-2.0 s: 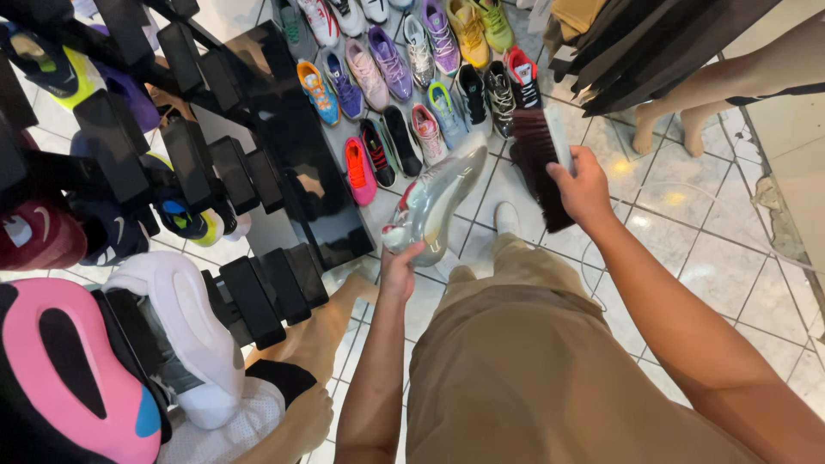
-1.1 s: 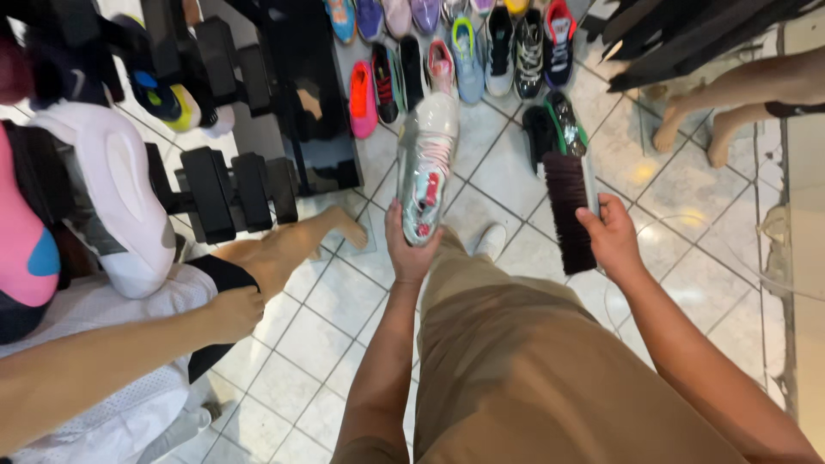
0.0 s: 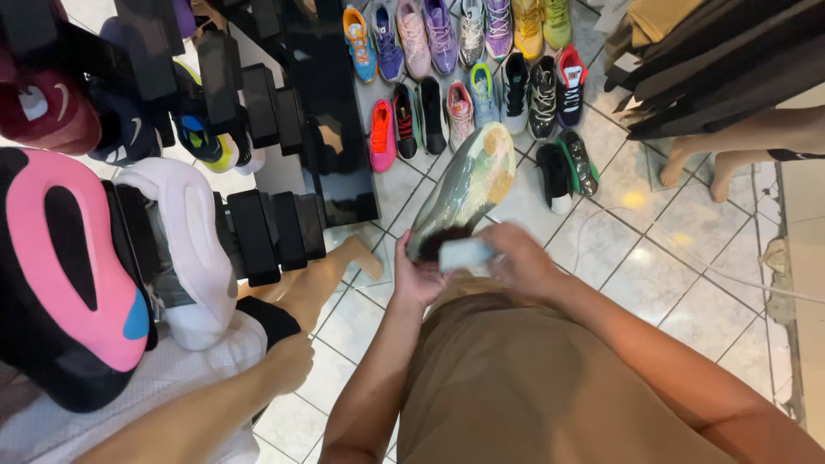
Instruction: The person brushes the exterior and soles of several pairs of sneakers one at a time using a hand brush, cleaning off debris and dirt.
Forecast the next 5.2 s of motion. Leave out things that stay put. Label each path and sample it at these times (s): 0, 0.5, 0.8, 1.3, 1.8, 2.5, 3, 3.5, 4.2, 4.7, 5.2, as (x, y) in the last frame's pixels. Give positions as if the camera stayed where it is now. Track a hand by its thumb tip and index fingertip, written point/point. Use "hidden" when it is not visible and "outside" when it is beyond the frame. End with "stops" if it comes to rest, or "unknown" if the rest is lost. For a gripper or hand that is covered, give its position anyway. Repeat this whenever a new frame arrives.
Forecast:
gray-green plastic-wrapped sneaker: (467, 191) (439, 197) (431, 191) (424, 185) (434, 196) (451, 200) (447, 196) (433, 208) (448, 199) (446, 219) (391, 197)
hand brush with maroon bristles: (460, 250) (556, 134) (538, 146) (550, 161) (476, 231) (456, 234) (459, 228) (523, 152) (525, 144) (535, 152) (449, 116)
left hand: (410, 238)/(439, 248) (395, 231)/(415, 239) (426, 250)/(400, 224) (429, 256)/(387, 224) (424, 250)/(409, 237) (429, 257)/(419, 242) (441, 277)/(407, 237) (425, 287)/(383, 238) (389, 250)/(427, 245) (429, 290)/(406, 232) (411, 268)/(351, 242)
right hand: (484, 269)/(478, 248) (558, 147)/(578, 128) (544, 156)/(551, 137) (566, 157)/(571, 141) (486, 243)/(478, 214) (486, 251)/(474, 231) (476, 242)/(474, 216) (533, 166)/(537, 134) (548, 165)/(553, 130) (548, 155)/(534, 124) (461, 103)/(439, 86)

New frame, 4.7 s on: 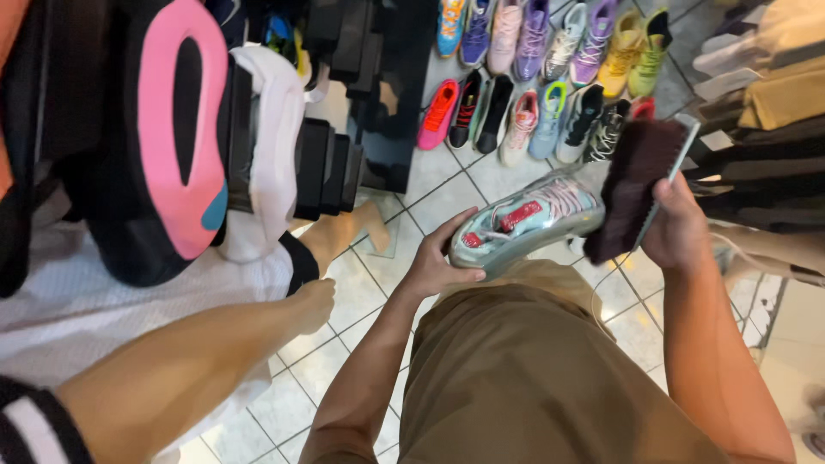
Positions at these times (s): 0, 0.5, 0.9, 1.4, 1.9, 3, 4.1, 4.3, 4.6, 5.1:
gray-green plastic-wrapped sneaker: (528, 219) (476, 177) (466, 165) (435, 134) (460, 235) (377, 191) (321, 176) (325, 184) (332, 170) (302, 162)
hand brush with maroon bristles: (641, 187) (562, 120) (524, 82) (483, 70) (487, 181) (454, 136) (360, 119) (359, 131) (373, 148) (528, 111)
left hand: (487, 282)/(477, 217) (469, 253)/(416, 207) (496, 239)/(432, 230) (578, 232)/(523, 216) (429, 274)/(435, 233) (362, 251)/(366, 257) (302, 210)/(283, 221) (304, 212)/(289, 226) (315, 202)/(323, 225) (433, 273)/(420, 281)
right hand: (659, 195)/(646, 159) (584, 111)/(563, 86) (547, 65)/(522, 51) (508, 83)/(472, 94) (486, 174)/(466, 183) (411, 122)/(411, 113) (329, 109)/(299, 87) (333, 115)/(297, 92) (359, 112)/(338, 76) (532, 94)/(521, 101)

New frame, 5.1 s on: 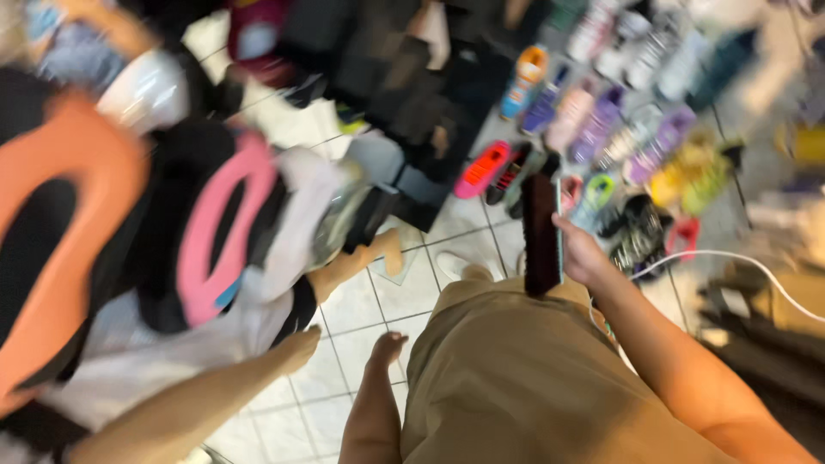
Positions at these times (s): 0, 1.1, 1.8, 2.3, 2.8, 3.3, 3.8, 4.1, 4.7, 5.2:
hand brush with maroon bristles: (543, 232) (508, 352) (479, 431) (462, 424) (447, 418) (573, 457) (650, 451) (600, 410) (653, 371) outside
black sneaker with white toe: hidden (599, 327) (599, 327) (588, 323) (584, 341) (603, 419) outside (509, 428) (537, 345) (564, 386)
left hand: (420, 336)/(408, 335) (450, 270)/(446, 262) (543, 327)/(544, 319) (557, 296)/(563, 291) (547, 328)/(549, 330) (569, 404)/(581, 372) outside/(584, 438) (476, 401)/(510, 350) (481, 311)/(496, 317) (484, 405)/(507, 380)
right hand: (549, 220)/(540, 219) (530, 354)/(518, 353) (489, 443)/(479, 432) unknown

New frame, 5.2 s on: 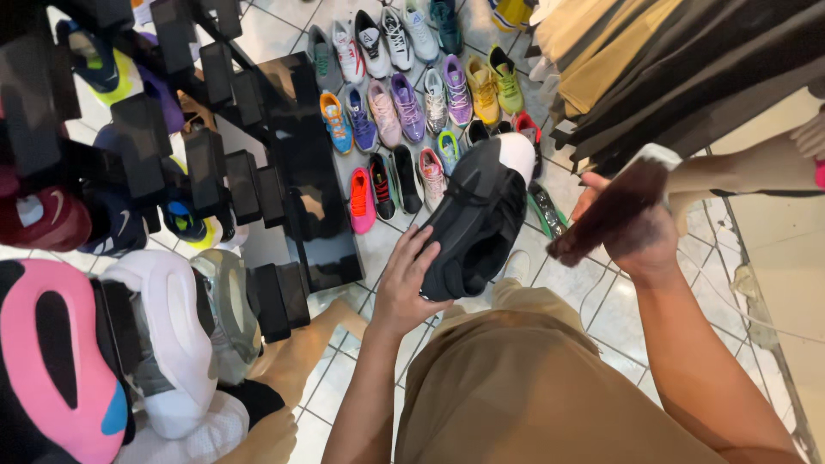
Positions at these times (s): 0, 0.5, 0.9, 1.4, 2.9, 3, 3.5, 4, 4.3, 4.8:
hand brush with maroon bristles: (616, 206) (521, 301) (498, 305) (510, 310) (512, 291) (522, 292) (542, 323) (533, 310) (526, 316) (527, 302)
black sneaker with white toe: (477, 217) (466, 196) (465, 195) (478, 192) (487, 205) (485, 208) (506, 211) (500, 216) (502, 207) (525, 207)
left hand: (460, 303)/(440, 252) (453, 275)/(448, 251) (457, 271)/(440, 244) (464, 269)/(456, 236) (479, 269)/(444, 229) (482, 276)/(441, 235) (491, 278)/(459, 234) (488, 270)/(453, 227) (487, 264)/(452, 223) (490, 276)/(492, 243)
right hand: (653, 209)/(587, 185) (516, 246)/(508, 237) (488, 253)/(479, 256) (500, 270)/(492, 261) (510, 246)/(503, 226) (529, 240)/(528, 219) (525, 263)/(506, 246) (534, 250)/(520, 229) (516, 262)/(500, 241) (524, 250)/(526, 251)

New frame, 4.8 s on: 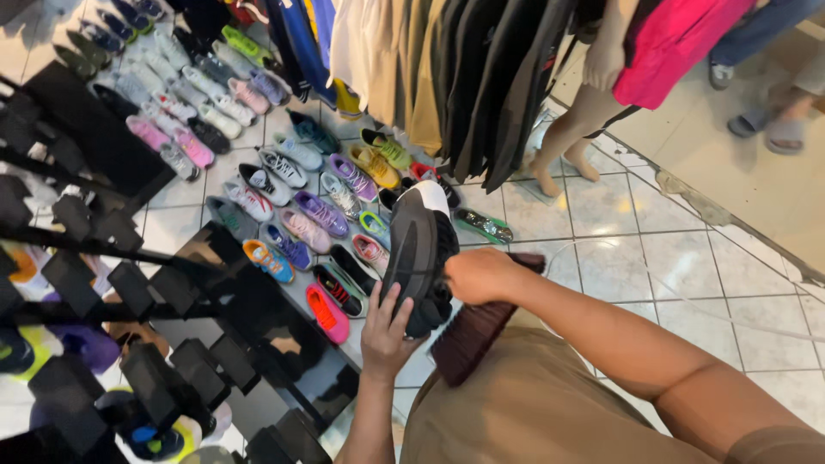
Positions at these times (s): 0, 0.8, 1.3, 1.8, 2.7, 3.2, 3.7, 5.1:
hand brush with maroon bristles: (477, 329) (447, 349) (447, 343) (469, 346) (495, 312) (519, 313) (552, 338) (545, 364)
black sneaker with white toe: (420, 258) (379, 295) (375, 297) (387, 269) (404, 272) (431, 302) (475, 329) (487, 371)
left hand: (434, 327)/(412, 302) (417, 347)/(376, 334) (410, 348)/(354, 339) (418, 327)/(366, 316) (399, 334)/(347, 318) (394, 342)/(369, 300) (433, 345)/(415, 342) (478, 410)/(470, 404)
right hand: (446, 289)/(453, 287) (416, 322)/(408, 320) (416, 307)/(395, 309) (436, 307)/(409, 298) (475, 270)/(472, 230) (501, 288)/(493, 316) (528, 313)/(535, 340) (518, 345)/(524, 362)

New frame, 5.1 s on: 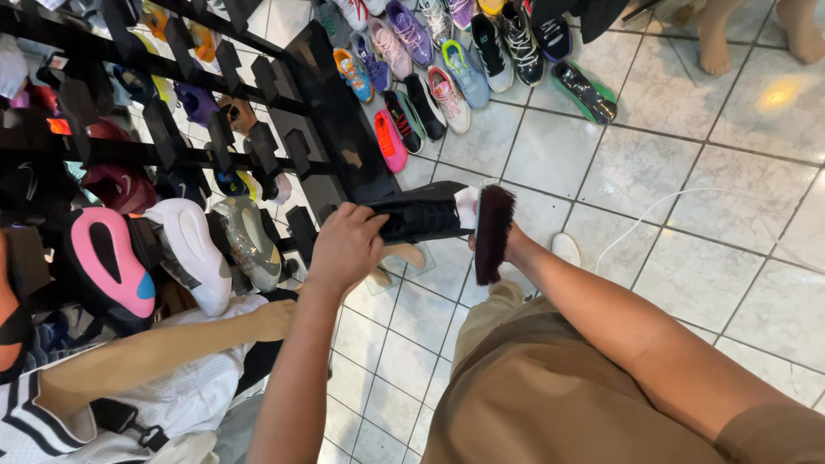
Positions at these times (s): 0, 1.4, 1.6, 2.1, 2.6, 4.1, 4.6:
hand brush with maroon bristles: (491, 235) (566, 178) (554, 153) (374, 150) (451, 30) outside (359, 18)
black sneaker with white toe: (419, 214) (452, 193) (448, 184) (396, 114) (366, 114) (373, 109) (294, 112)
left hand: (381, 236)/(384, 231) (430, 237)/(400, 208) (424, 228)/(411, 218) (380, 157)/(374, 161) (338, 154)/(344, 153) (321, 159)/(357, 160) (298, 173)/(257, 132)
right hand: (470, 207)/(474, 225) (552, 145)/(525, 168) (577, 129)/(545, 144) (394, 179)/(392, 160) (459, 37)/outside outside (393, 55)/(375, 20)

